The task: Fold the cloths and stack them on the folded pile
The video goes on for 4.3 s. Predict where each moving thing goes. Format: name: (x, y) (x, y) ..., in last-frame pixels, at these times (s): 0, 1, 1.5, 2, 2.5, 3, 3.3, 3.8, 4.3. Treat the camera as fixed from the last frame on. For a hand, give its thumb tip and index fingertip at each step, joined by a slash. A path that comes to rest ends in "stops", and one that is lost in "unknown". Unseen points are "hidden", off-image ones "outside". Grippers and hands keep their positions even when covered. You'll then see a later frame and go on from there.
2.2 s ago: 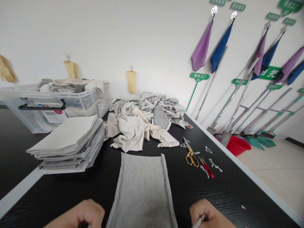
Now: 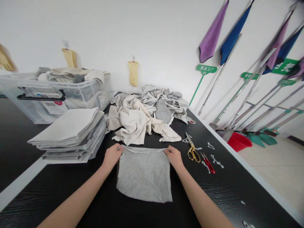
gray cloth: (144, 174) (145, 174) (143, 172) (142, 167) (147, 154) (141, 181) (141, 178) (141, 178) (139, 183)
left hand: (123, 148)/(122, 150) (123, 150)/(120, 152) (121, 146)/(119, 148) (118, 143)/(117, 141) (106, 145)/(105, 139) (114, 153)/(114, 146) (108, 165)/(108, 167) (117, 205)/(120, 188) (120, 202)/(124, 198)
right hand: (166, 150)/(166, 152) (169, 153)/(170, 152) (170, 150)/(172, 150) (173, 145)/(174, 143) (192, 146)/(193, 144) (174, 151)/(175, 148) (175, 166)/(173, 168) (170, 193)/(169, 186) (167, 203)/(163, 195)

